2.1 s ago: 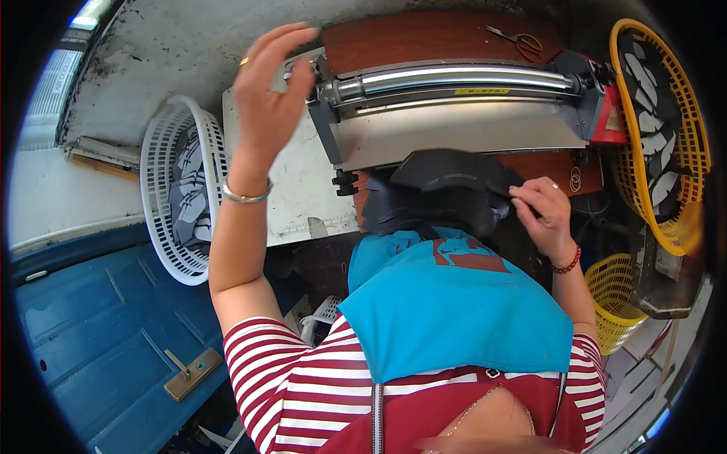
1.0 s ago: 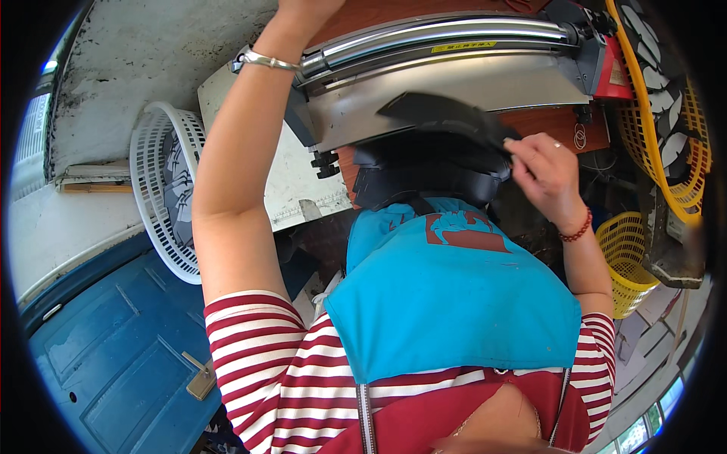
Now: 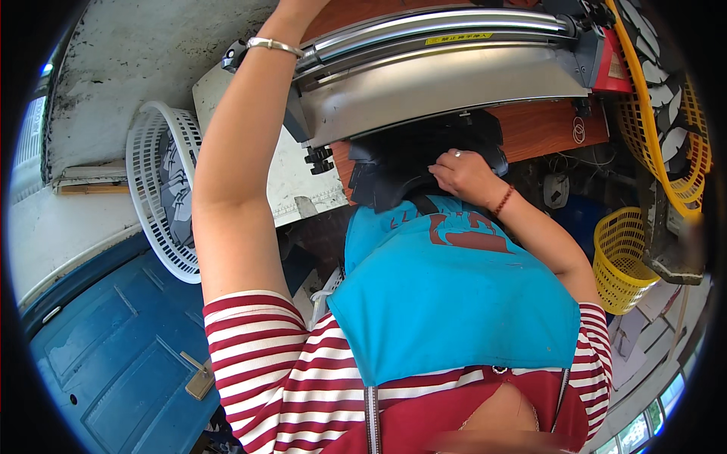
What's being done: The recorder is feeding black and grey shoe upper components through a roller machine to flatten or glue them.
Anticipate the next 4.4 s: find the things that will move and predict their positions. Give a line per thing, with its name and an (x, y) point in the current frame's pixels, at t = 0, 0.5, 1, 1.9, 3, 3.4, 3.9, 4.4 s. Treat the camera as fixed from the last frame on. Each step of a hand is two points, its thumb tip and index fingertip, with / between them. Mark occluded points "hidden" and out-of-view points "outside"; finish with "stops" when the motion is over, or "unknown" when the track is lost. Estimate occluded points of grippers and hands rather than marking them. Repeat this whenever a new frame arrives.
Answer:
black curved shoe upper piece: (418, 170) (485, 61) hidden hidden hidden hidden hidden hidden
black curved shoe upper piece: hidden hidden (418, 177) (486, 54) hidden hidden hidden hidden
black curved shoe upper piece: hidden hidden hidden hidden (451, 56) (498, 45) hidden hidden
black curved shoe upper piece: hidden hidden hidden hidden hidden (421, 174) (433, 153) (490, 53)
left hand: outside (398, 10)/(382, 17) outside (383, 7)/(372, 7) (407, 11)/(396, 20) outside outside (391, 7)/(377, 10)
right hand: (439, 183)/(432, 171) (440, 129)/(436, 116) (427, 192)/(416, 170) (434, 173)/(429, 160) (481, 86)/(474, 71) (450, 192)/(438, 173) (485, 168)/(477, 158) (451, 174)/(444, 163)

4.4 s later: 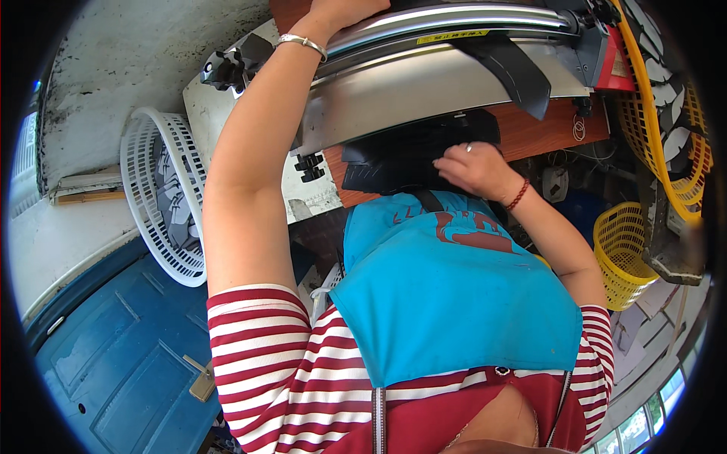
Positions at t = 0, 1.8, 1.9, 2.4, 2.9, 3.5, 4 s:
black curved shoe upper piece: hidden (417, 164) (420, 165) (453, 63) (499, 41) hidden hidden
bunch of black and grey shoe upper pieces: hidden (375, 4) (377, 2) outside (384, 2) outside outside
small tan scrap: hidden hidden hidden (430, 162) (427, 161) (441, 172) hidden
left hand: (381, 3)/(366, 6) outside outside (389, 1)/(379, 10) outside outside outside
right hand: (446, 176)/(438, 166) (438, 175)/(436, 168) (444, 171)/(442, 164) (477, 92)/(478, 84) (439, 179)/(434, 168) (446, 189)/(444, 183) (447, 179)/(445, 168)

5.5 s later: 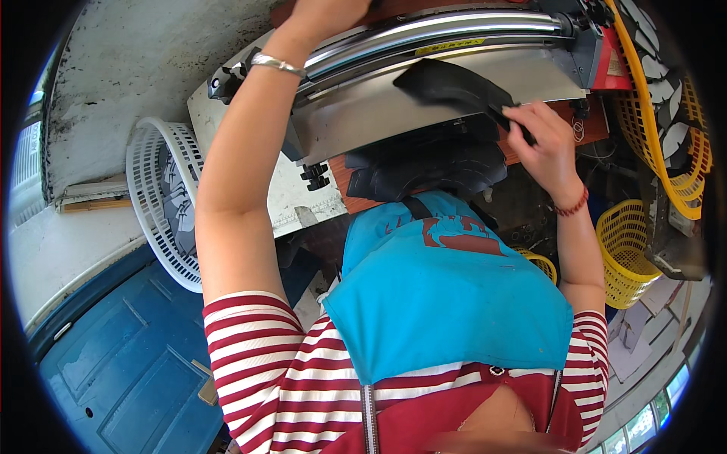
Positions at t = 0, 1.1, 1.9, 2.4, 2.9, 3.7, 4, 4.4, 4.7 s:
bunch of black and grey shoe upper pieces: (377, 3) (153, 53) (178, 213) stops
black curved shoe upper piece: hidden (418, 163) (408, 177) (456, 62) (496, 48) hidden hidden hidden hidden
black curved shoe upper piece: hidden hidden hidden (421, 173) (419, 174) (477, 51) hidden hidden hidden
black curved shoe upper piece: hidden hidden hidden hidden hidden (406, 176) (408, 187) (437, 64) (490, 48)
left hand: outside (86, 125)/(91, 112) (195, 159)/(188, 148) (390, 4)/(379, 22) outside outside outside (365, 31)/(363, 28) outside
right hand: (515, 124)/(508, 112) (448, 167)/(441, 159) (467, 176)/(455, 171) (470, 103)/(460, 91) (438, 179)/(435, 169) (420, 185)/(415, 175) (436, 188)/(432, 182) (472, 99)/(467, 87) (422, 181)/(417, 170)

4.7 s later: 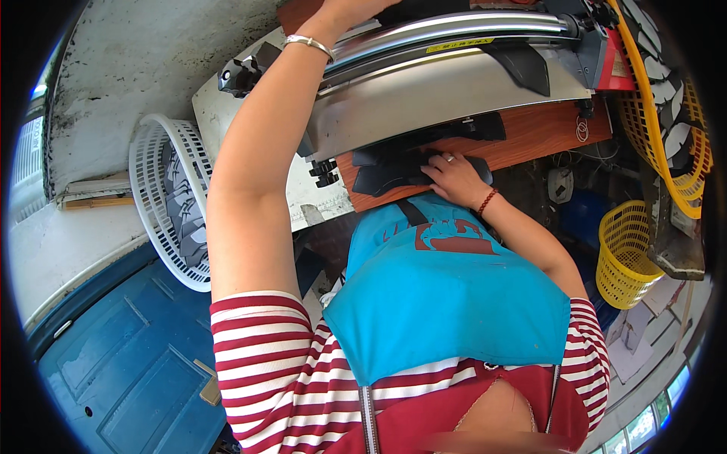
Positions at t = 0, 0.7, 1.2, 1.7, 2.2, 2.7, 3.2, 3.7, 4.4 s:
black curved shoe upper piece: (418, 171) (460, 65) (521, 43) hidden hidden hidden hidden hidden hidden
black curved shoe upper piece: hidden hidden (426, 137) (432, 155) (429, 163) (498, 60) hidden hidden hidden
black curved shoe upper piece: hidden hidden hidden hidden hidden hidden (424, 136) (429, 152) (446, 140)
bunch of black and grey shoe upper pieces: (403, 9) outside (395, 3) (386, 3) outside outside outside outside outside
left hand: outside (395, 15)/(392, 15) outside outside outside (397, 18)/(386, 22) (361, 2)/outside (361, 8)/(358, 3) (368, 5)/outside
right hand: (430, 181)/(425, 169) (504, 97)/(498, 82) (447, 143)/(447, 119) (444, 163)/(440, 138) (467, 180)/(460, 169) (489, 127)/(489, 125) (456, 144)/(461, 118) (464, 169)/(465, 145) (493, 167)/(487, 154)

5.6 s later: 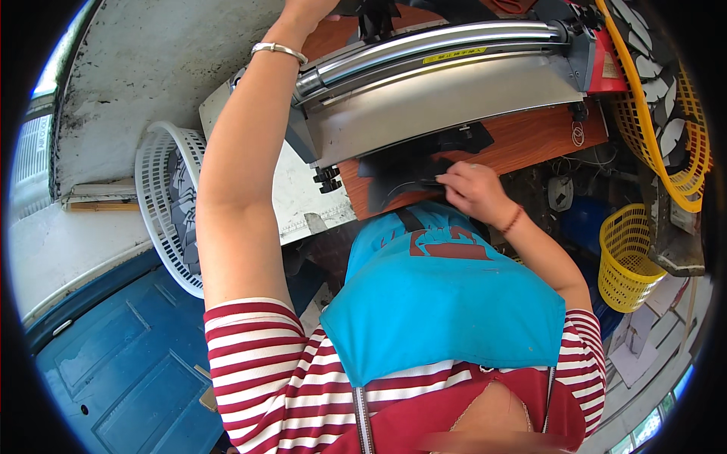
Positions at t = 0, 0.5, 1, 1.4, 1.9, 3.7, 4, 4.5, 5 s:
black curved shoe upper piece: (413, 176) (476, 72) hidden hidden hidden hidden hidden hidden hidden
black curved shoe upper piece: (425, 144) (425, 144) (427, 156) (465, 97) (437, 35) hidden hidden hidden hidden
black curved shoe upper piece: hidden hidden hidden hidden hidden (481, 212) (569, 243) (531, 161) (459, 107)
bunch of black and grey shoe upper pieces: (373, 14) (409, 19) outside (389, 1) (363, 2) outside outside (385, 3) (396, 15)
left hand: outside (384, 29)/(392, 35) outside (373, 27)/(385, 28) (340, 4)/outside outside (292, 3)/outside (346, 10)/(363, 6) (387, 28)/(377, 32)
right hand: (449, 189)/(441, 181) (473, 117)/(467, 107) (435, 167)/(429, 159) (502, 135)/(494, 122) (465, 196)/(465, 189) (483, 220)/(493, 211) (557, 247)/(565, 240) (529, 158)/(539, 150) (482, 96)/(478, 86)

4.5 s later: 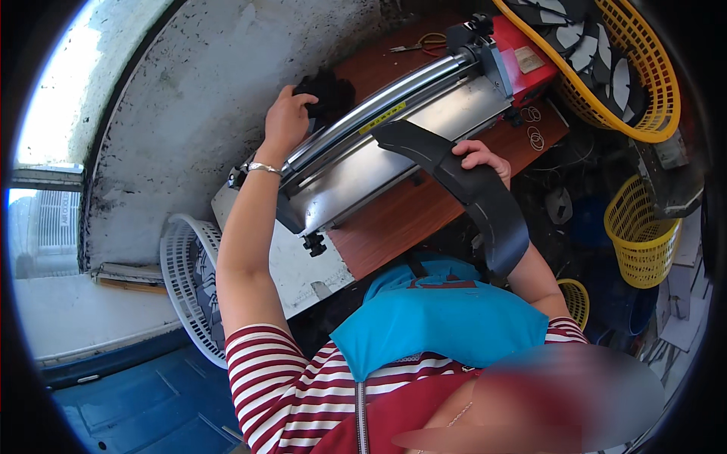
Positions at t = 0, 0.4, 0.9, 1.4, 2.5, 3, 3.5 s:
black curved shoe upper piece: (463, 179) (402, 161) (342, 100) (145, 165) hidden hidden hidden
bunch of black and grey shoe upper pieces: (325, 95) (339, 101) (302, 99) (156, 173) hidden hidden hidden
bunch of black and grey shoe upper pieces: (545, 11) (545, 11) (545, 11) (545, 11) (545, 11) (545, 11) (528, 6)
left hand: (298, 110)/(310, 102) (335, 115)/(330, 119) (282, 91)/(278, 90) (120, 204)/(118, 199) (172, 207)/(167, 198) (320, 6)/outside (527, 13)/outside
right hand: (462, 178)/(466, 167) (417, 144)/(412, 137) (465, 213)/(461, 209) (440, 226)/(437, 224) (490, 182)/(486, 179) (607, 71)/(602, 65) (644, 113)/(644, 106)

